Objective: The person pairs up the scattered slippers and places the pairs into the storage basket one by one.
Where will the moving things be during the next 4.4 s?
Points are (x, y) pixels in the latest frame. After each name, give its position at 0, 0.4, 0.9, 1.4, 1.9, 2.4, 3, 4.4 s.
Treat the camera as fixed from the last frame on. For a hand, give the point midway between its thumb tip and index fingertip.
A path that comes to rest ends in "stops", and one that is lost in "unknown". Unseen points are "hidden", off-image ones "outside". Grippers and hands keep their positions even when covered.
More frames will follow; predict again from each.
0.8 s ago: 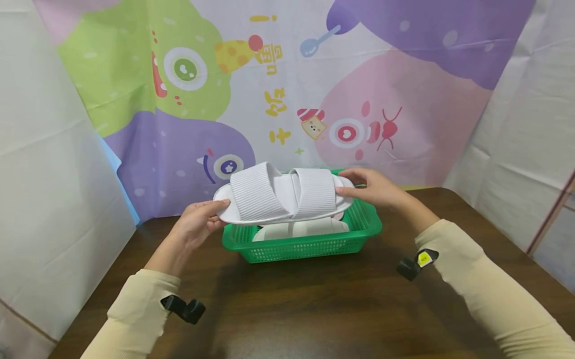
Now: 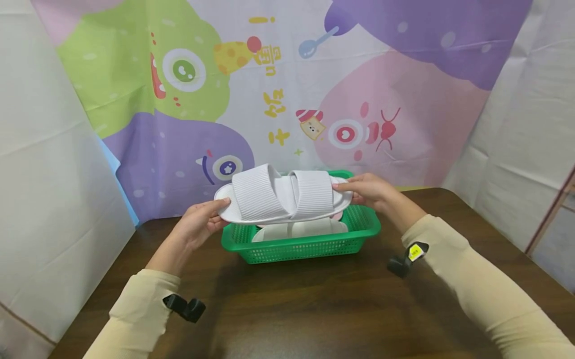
pair of white ribbed slippers: (284, 197) (286, 199) (291, 197) (294, 192) (293, 184) (294, 183) (299, 180) (293, 194)
left hand: (231, 201) (230, 201) (218, 202) (225, 214) (231, 219) (230, 220) stops
right hand: (329, 188) (329, 185) (332, 181) (334, 176) (333, 169) (333, 167) (334, 164) (323, 173)

